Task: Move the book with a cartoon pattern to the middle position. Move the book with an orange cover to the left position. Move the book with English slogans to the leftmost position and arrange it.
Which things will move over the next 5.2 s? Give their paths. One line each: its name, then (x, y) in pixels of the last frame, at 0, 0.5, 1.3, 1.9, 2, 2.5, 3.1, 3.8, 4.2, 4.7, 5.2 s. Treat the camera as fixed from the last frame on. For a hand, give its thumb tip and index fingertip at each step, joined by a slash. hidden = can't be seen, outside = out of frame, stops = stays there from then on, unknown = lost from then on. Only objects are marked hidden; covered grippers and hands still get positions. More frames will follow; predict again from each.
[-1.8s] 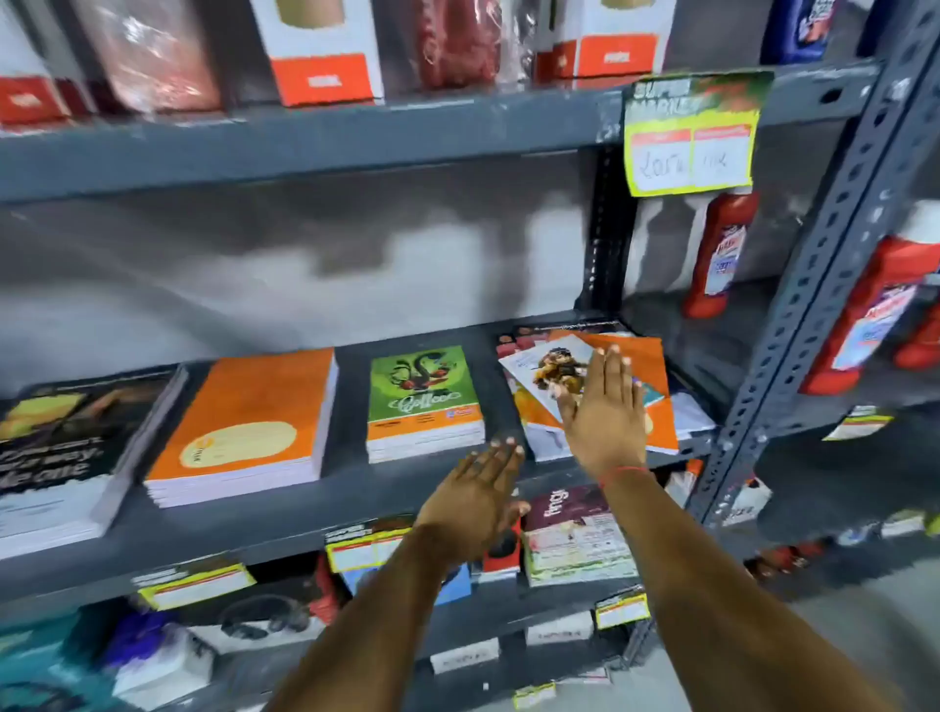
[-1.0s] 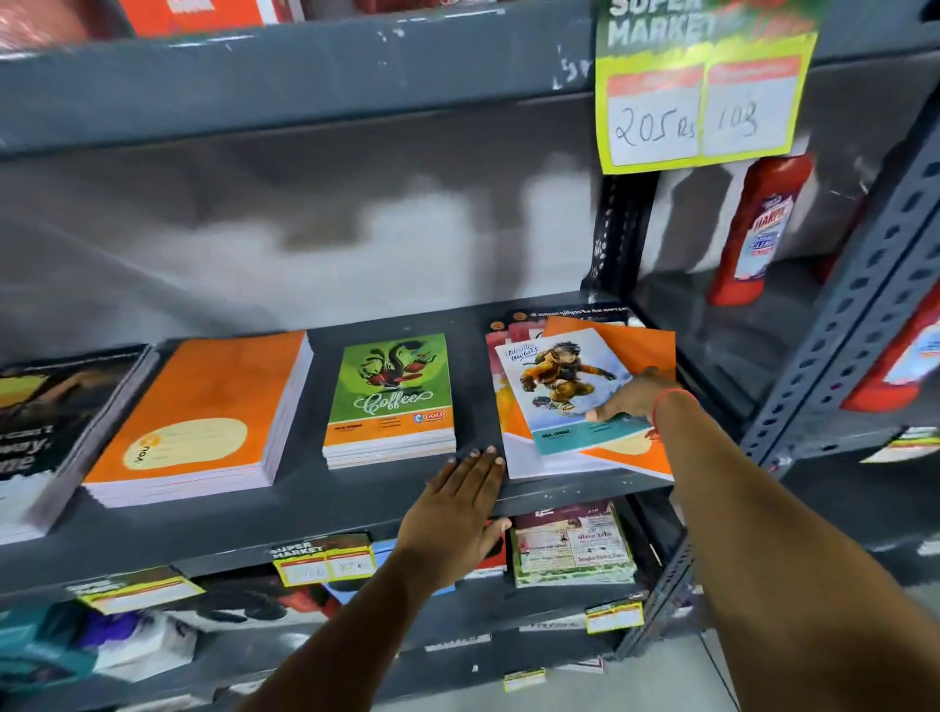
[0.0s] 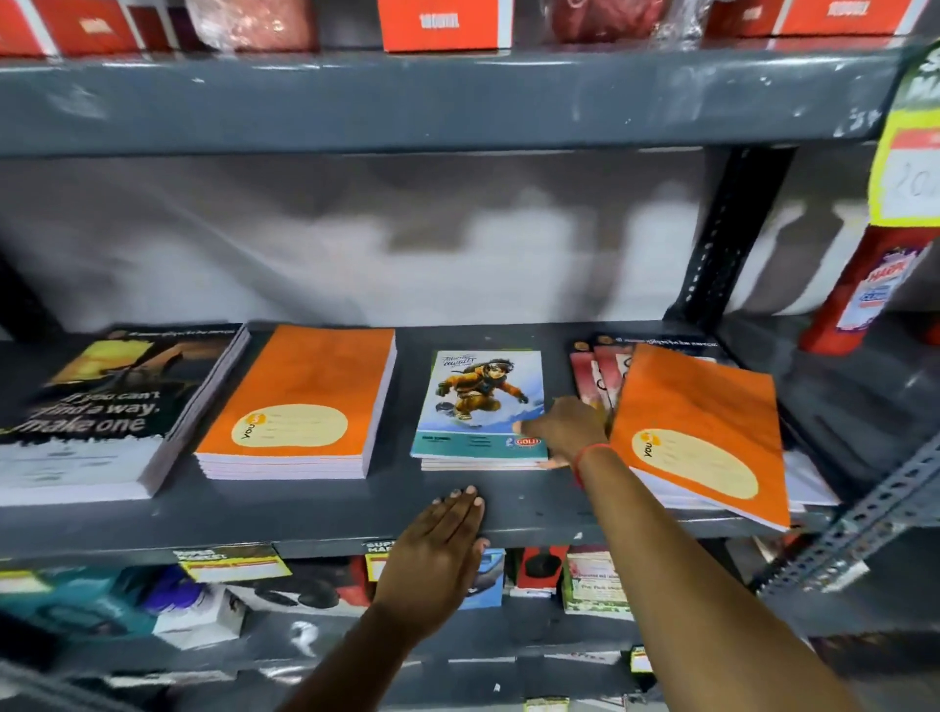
orange notebook: (701, 430) (704, 419) (665, 367) (294, 368) (293, 384) (292, 392) stops
"Present is a gift" notebook: (624, 370) (624, 370) (624, 370) (624, 370) (624, 370) (624, 370) (693, 411) (688, 409) (678, 401) (391, 354) (103, 388)
left hand: (482, 531)/(483, 518) (633, 454)/(634, 449) (589, 387)/(596, 387) (219, 403)/(203, 402) (214, 422)/(203, 422) (241, 409)/(246, 386) (658, 468)/(650, 476) (634, 454)/(638, 449) (633, 427)/(630, 412) (289, 405)/(279, 392) outside
right hand: (513, 422)/(529, 427) (712, 463)/(729, 451) (704, 423)/(721, 423) (341, 409)/(348, 408) (330, 428)/(351, 428) (364, 410)/(403, 392) (752, 471)/(766, 466) (785, 465)/(795, 473) (775, 468)/(775, 464) (456, 409)/(460, 404) (132, 436)/(135, 427)

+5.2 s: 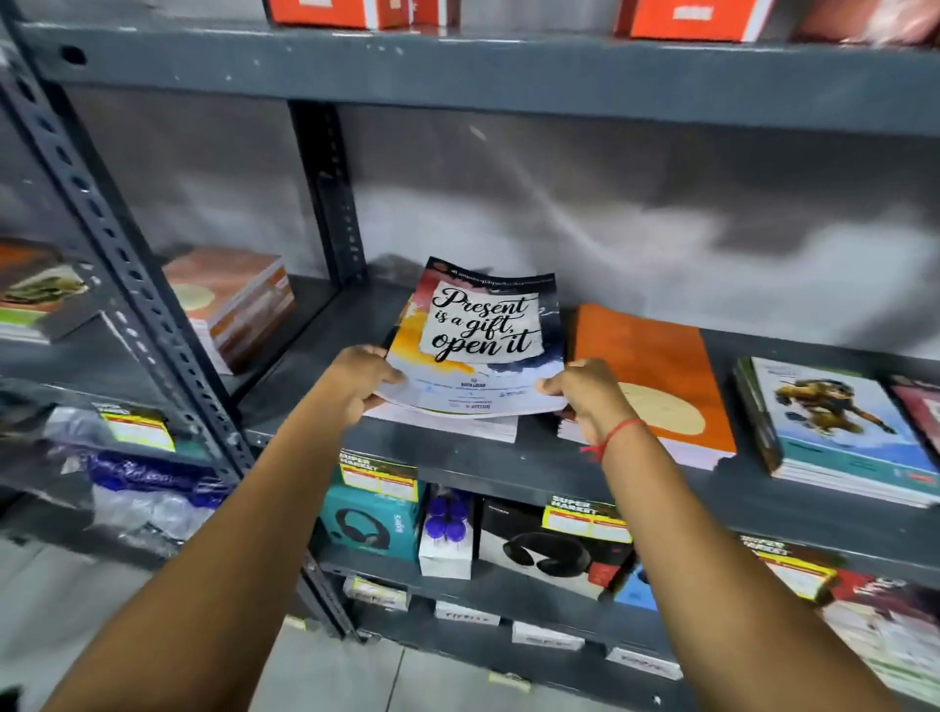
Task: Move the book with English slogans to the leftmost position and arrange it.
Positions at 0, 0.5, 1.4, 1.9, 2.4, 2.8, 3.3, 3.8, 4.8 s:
"Present is a gift" notebook: (477, 338) (453, 355) (487, 351) (487, 351) (487, 351) (487, 351) (487, 351) hidden hidden
"Present is a gift" notebook: (922, 411) (922, 411) (922, 411) (927, 469) outside (812, 367) (511, 329) (477, 367) (478, 390)
left hand: (400, 377)/(395, 363) (365, 388)/(362, 394) outside outside outside (871, 399)/(908, 414) (406, 345)/(411, 358) (362, 388)/(357, 389) (388, 319)/(398, 326)
right hand: (534, 387)/(559, 380) (497, 415)/(517, 407) outside outside outside outside (563, 379)/(590, 371) (498, 413)/(529, 405) (517, 324)/(513, 340)

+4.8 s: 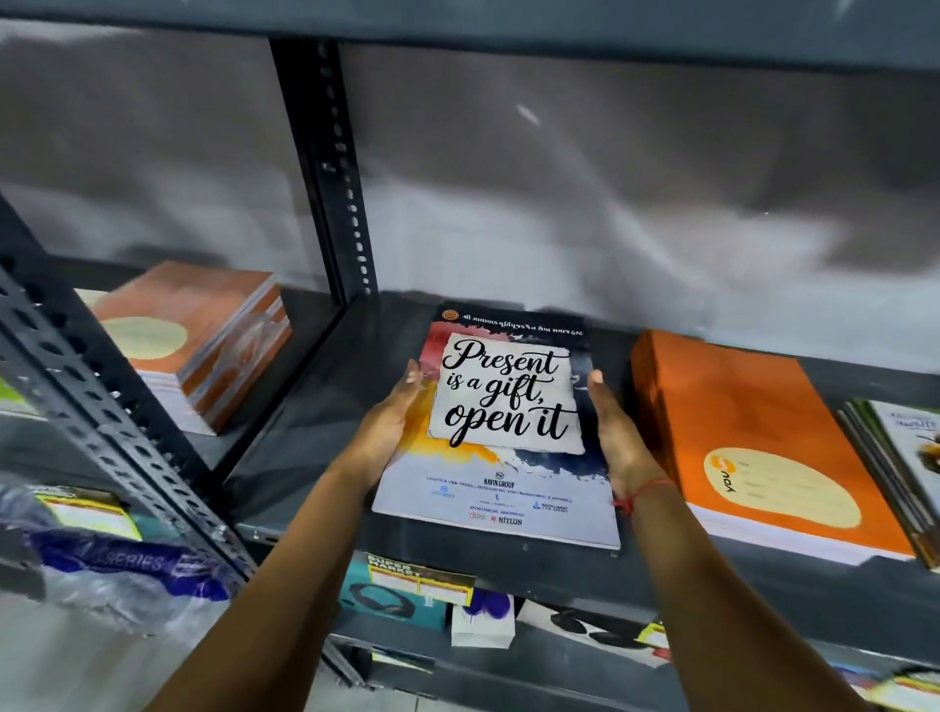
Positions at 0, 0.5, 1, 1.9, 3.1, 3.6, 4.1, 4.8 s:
"Present is a gift" notebook: (504, 418) (504, 418) (502, 413) (502, 408) (507, 391) stops
left hand: (422, 367)/(429, 368) (412, 473)/(399, 416) (402, 517)/(397, 442) (395, 505)/(396, 449) (399, 469)/(389, 440) (392, 482)/(385, 442) (390, 482)/(390, 452) (389, 477)/(383, 447)
right hand: (587, 369)/(569, 379) (582, 502)/(608, 442) (562, 540)/(603, 458) (576, 536)/(601, 465) (583, 504)/(606, 466) (584, 513)/(607, 470) (587, 517)/(605, 479) (588, 514)/(605, 478)

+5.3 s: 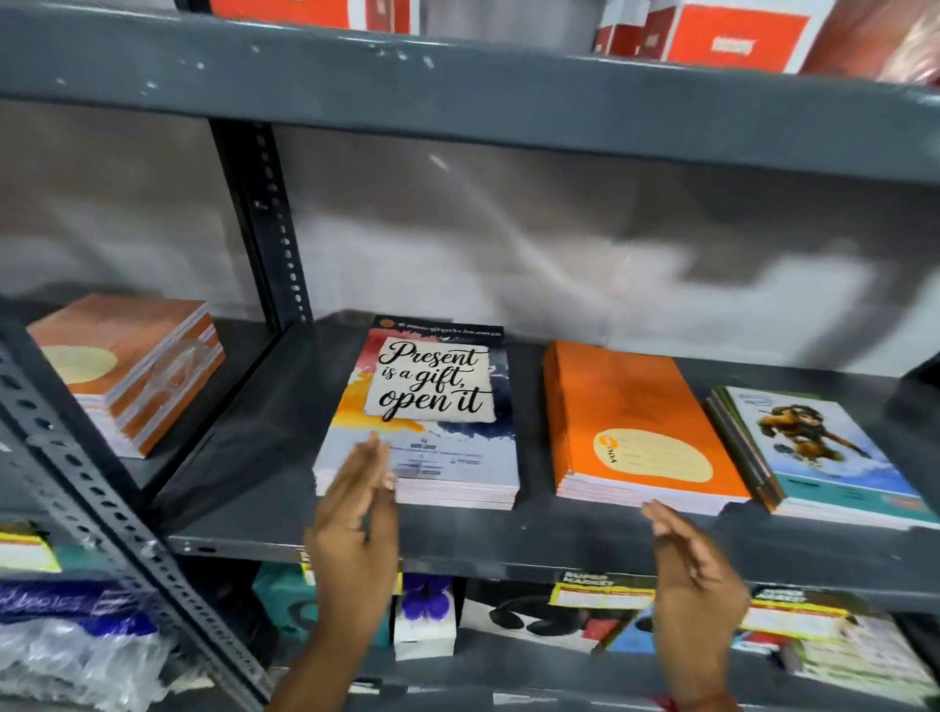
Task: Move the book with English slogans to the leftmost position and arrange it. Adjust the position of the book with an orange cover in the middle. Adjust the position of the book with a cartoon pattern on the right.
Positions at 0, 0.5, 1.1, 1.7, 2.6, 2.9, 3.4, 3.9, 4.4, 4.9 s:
cartoon snowboarder notebook: (820, 448) (820, 448) (820, 448) (820, 448) (820, 448) (820, 448) (766, 448) (756, 446) (754, 439) (753, 436)
left hand: (388, 480)/(374, 437) (585, 463)/(565, 441) (576, 477)/(566, 448) (573, 469)/(555, 449) (572, 476)/(559, 451) (777, 535)/(782, 474) (813, 500)/(769, 460) (787, 507)/(774, 473) (783, 500)/(770, 476) (774, 494)/(760, 474)
right hand: (649, 532)/(647, 498) (732, 478)/(728, 451) (727, 495)/(720, 460) (723, 488)/(715, 464) (727, 492)/(719, 467) (891, 529)/(904, 496) (920, 499)/(899, 473) (910, 522)/(892, 484) (910, 511)/(896, 485) (907, 508)/(891, 486)

